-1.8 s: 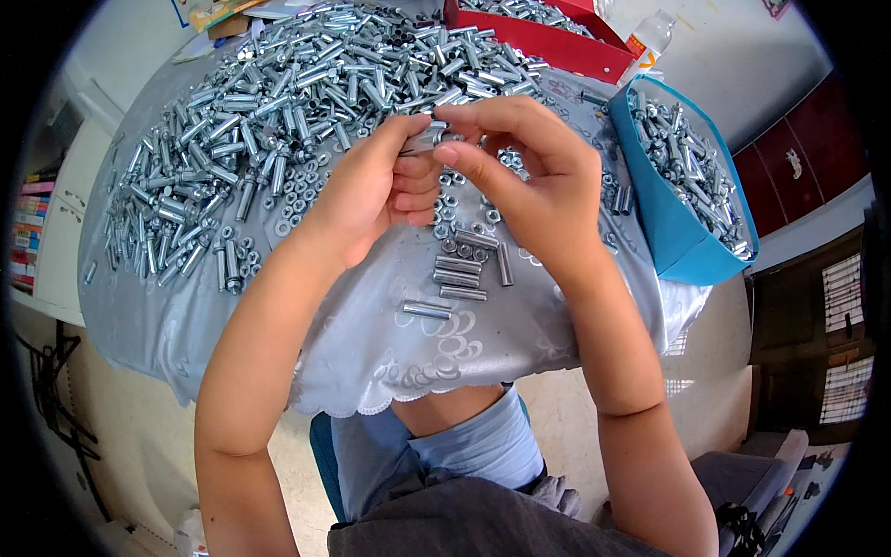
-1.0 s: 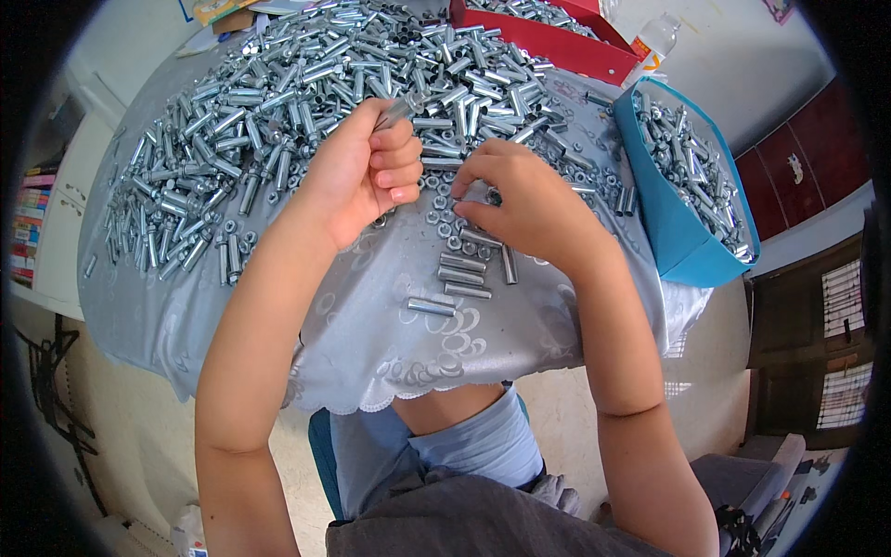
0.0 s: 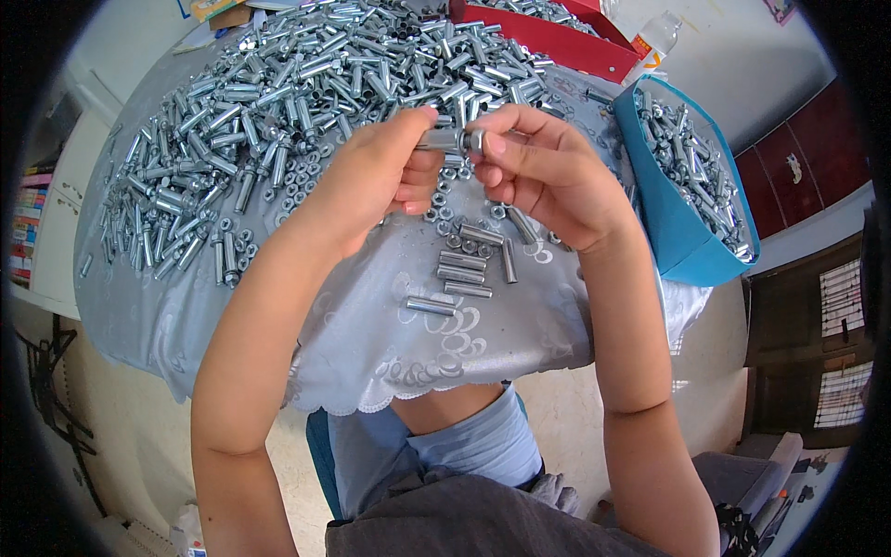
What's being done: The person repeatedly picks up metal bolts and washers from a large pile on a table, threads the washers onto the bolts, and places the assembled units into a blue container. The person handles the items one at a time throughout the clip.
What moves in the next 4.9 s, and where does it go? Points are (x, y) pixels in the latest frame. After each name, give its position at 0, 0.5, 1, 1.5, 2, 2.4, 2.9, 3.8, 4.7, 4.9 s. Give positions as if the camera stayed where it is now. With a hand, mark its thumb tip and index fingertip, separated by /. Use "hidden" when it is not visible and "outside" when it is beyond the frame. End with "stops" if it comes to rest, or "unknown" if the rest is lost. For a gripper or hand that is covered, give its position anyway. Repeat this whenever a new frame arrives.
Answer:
silver sleeve anchor bolt: (439, 139) (423, 124) (427, 123) (431, 125) (431, 133) (433, 136) (441, 142) (443, 142) (465, 164) (452, 171)
small silver hex nut: (476, 141) (456, 118) (465, 119) (466, 122) (466, 134) (468, 140) hidden hidden hidden hidden
left hand: (429, 107)/(396, 159) (412, 104)/(383, 154) (414, 103)/(383, 155) (417, 107)/(386, 156) (422, 109)/(393, 157) (424, 112)/(396, 160) (431, 114)/(406, 162) (423, 99)/(421, 168) (473, 151)/(425, 166) (485, 173)/(424, 163)
right hand: (496, 138)/(480, 131) (468, 139)/(458, 103) (468, 152)/(474, 111) (477, 145)/(484, 116) (463, 164)/(473, 122) (462, 160)/(474, 128) (464, 167)/(482, 155) (460, 148)/(486, 173) (480, 116)/(481, 182) (474, 118)/(481, 194)

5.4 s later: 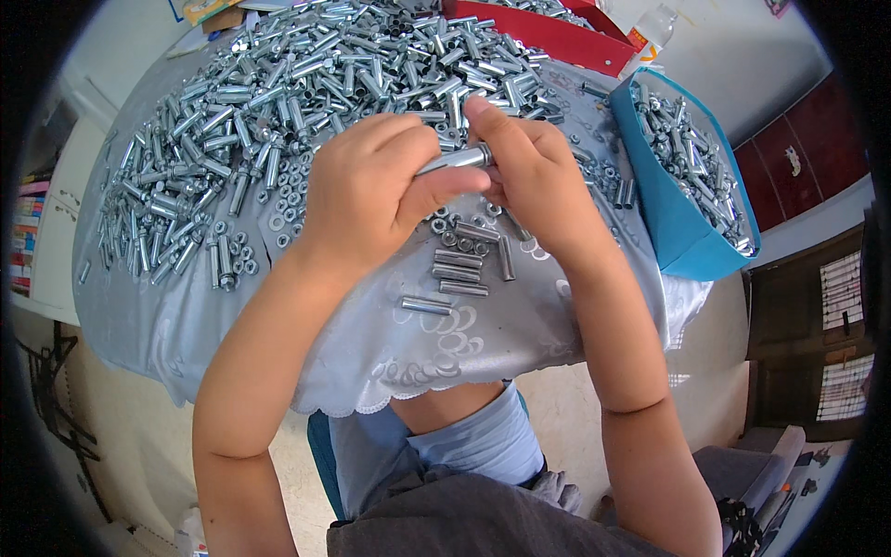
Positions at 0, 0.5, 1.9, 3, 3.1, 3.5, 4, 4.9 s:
left hand: (480, 170)/(417, 165) (282, 30)/(342, 74) (418, 168)/(417, 151) (349, 134)/(353, 117) (345, 136)/(347, 118) (341, 133)/(340, 118) (322, 120)/(337, 93) (343, 115)/(341, 99)
right hand: (480, 99)/(481, 172) (553, 63)/(529, 114) (485, 179)/(488, 167) (520, 153)/(535, 145) (526, 150)/(541, 144) (527, 150)/(542, 142) (526, 151)/(539, 143) (505, 139)/(513, 126)

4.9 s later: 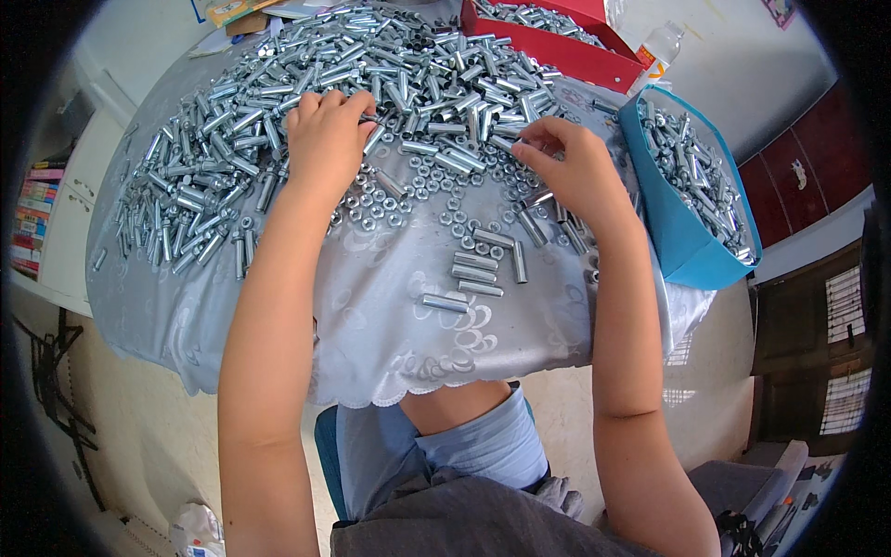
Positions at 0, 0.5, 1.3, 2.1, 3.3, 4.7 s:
silver threaded bolt: (366, 118) (371, 118) (410, 110) (431, 133) hidden (425, 129)
silver metal sleeve tube: (504, 143) (493, 147) (488, 142) (487, 121) hidden (422, 131)
left hand: (368, 124)/(367, 109) (367, 121)/(369, 110) (409, 93)/(406, 85) (469, 130)/(455, 122) (467, 120)/(459, 158) (436, 113)/(439, 136)
right hand: (520, 152)/(528, 140) (497, 135)/(488, 132) (502, 121)/(484, 114) (514, 108)/(505, 108) (479, 143)/(476, 135) (499, 160)/(499, 146)

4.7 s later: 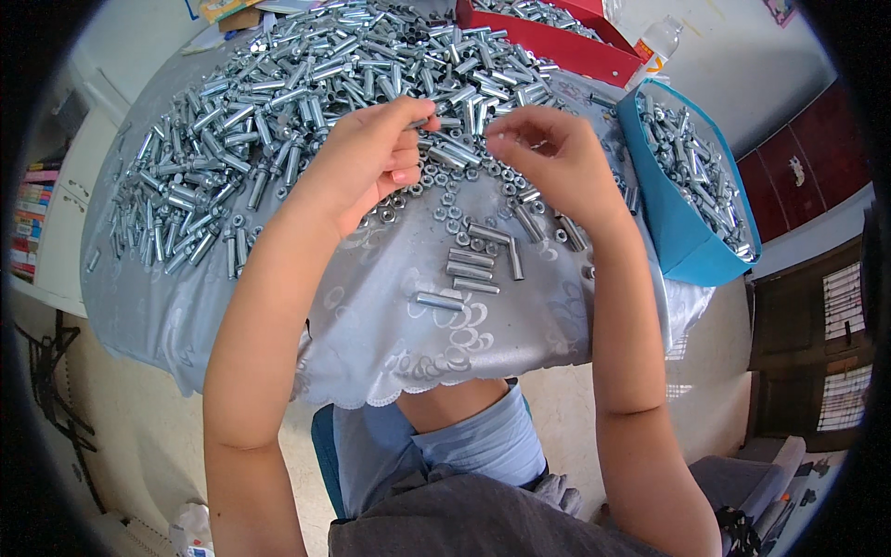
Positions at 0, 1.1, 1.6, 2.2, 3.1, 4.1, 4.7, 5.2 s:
silver threaded bolt: (419, 123) (429, 129) (430, 133) (433, 136) (446, 150) hidden (439, 135) hidden
silver metal sleeve tube: (416, 124) (426, 130) (428, 134) (431, 137) hidden hidden hidden hidden
flat silver washer: hidden hidden hidden (491, 138) (471, 141) hidden hidden hidden
left hand: (431, 106)/(434, 129) (439, 113)/(437, 139) (443, 115)/(439, 142) (447, 117)/(443, 145) (459, 135)/(455, 161) (469, 110)/(452, 155) (449, 113)/(456, 137) (453, 118)/(462, 143)
right hand: (496, 153)/(496, 140) (517, 191)/(515, 174) (500, 174)/(504, 165) (493, 147)/(494, 123) (485, 142)/(481, 132) (474, 138)/(474, 132) (496, 166)/(494, 155) (485, 164)/(484, 156)

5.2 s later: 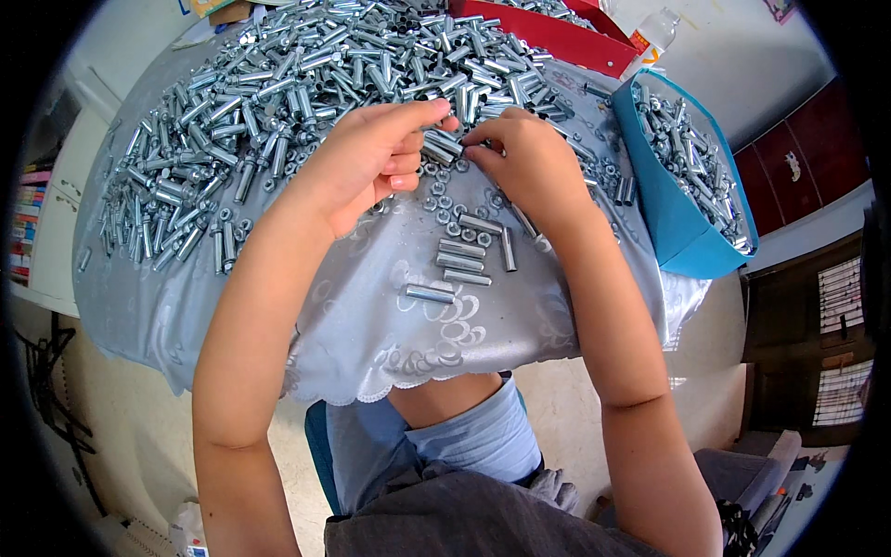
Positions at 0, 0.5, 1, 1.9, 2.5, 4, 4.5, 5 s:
left hand: (441, 105)/(452, 131) (441, 106)/(448, 132) (445, 111)/(425, 135) (442, 104)/(425, 133) (443, 103)/(437, 131) (437, 105)/(412, 135) (439, 108)/(427, 134) (452, 103)/(437, 144)
right hand: (476, 153)/(475, 145) (475, 150)/(478, 148) (461, 125)/(463, 140) (462, 121)/(461, 118) (451, 136)/(455, 125) (458, 122)/(460, 118) (463, 127)/(461, 122) (458, 142)/(460, 135)

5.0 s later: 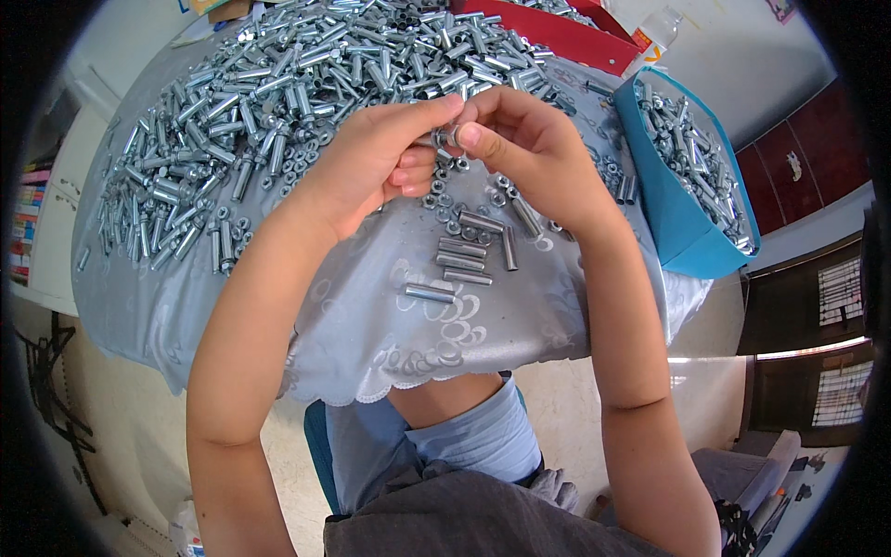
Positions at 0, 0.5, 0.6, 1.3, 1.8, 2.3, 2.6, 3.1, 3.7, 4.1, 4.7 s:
silver threaded bolt: (426, 139) (432, 156) (439, 146) (442, 119) (443, 120) (449, 122) (451, 123) (422, 127) (427, 122) (428, 123) (393, 104)
silver metal sleeve tube: (423, 139) (430, 156) (436, 147) hidden hidden hidden hidden (419, 126) (423, 122) (423, 123) (390, 103)
flat silver washer: (439, 138) (438, 156) (445, 145) hidden hidden hidden hidden (433, 126) (438, 122) (438, 124) hidden
small silver hex nut: (455, 135) (446, 156) (456, 145) (463, 114) (458, 116) (473, 116) (471, 118) (444, 126) (450, 124) (454, 126) (410, 104)
left hand: (452, 99)/(437, 141) (457, 84)/(452, 152) (459, 80)/(458, 148) (452, 94)/(440, 126) (447, 95)/(432, 128) (451, 97)/(434, 131) (453, 100)/(439, 132) (426, 86)/(424, 117) (420, 80)/(424, 103) (422, 82)/(424, 103) (393, 77)/(394, 95)
right hand: (459, 139)/(460, 132) (452, 159)/(452, 126) (463, 140)/(459, 108) (458, 134)/(465, 111) (461, 137)/(472, 109) (466, 144)/(473, 112) (466, 141)/(477, 115) (452, 142)/(466, 122) (462, 136)/(471, 112) (455, 143)/(468, 122) (471, 175)/(481, 154)

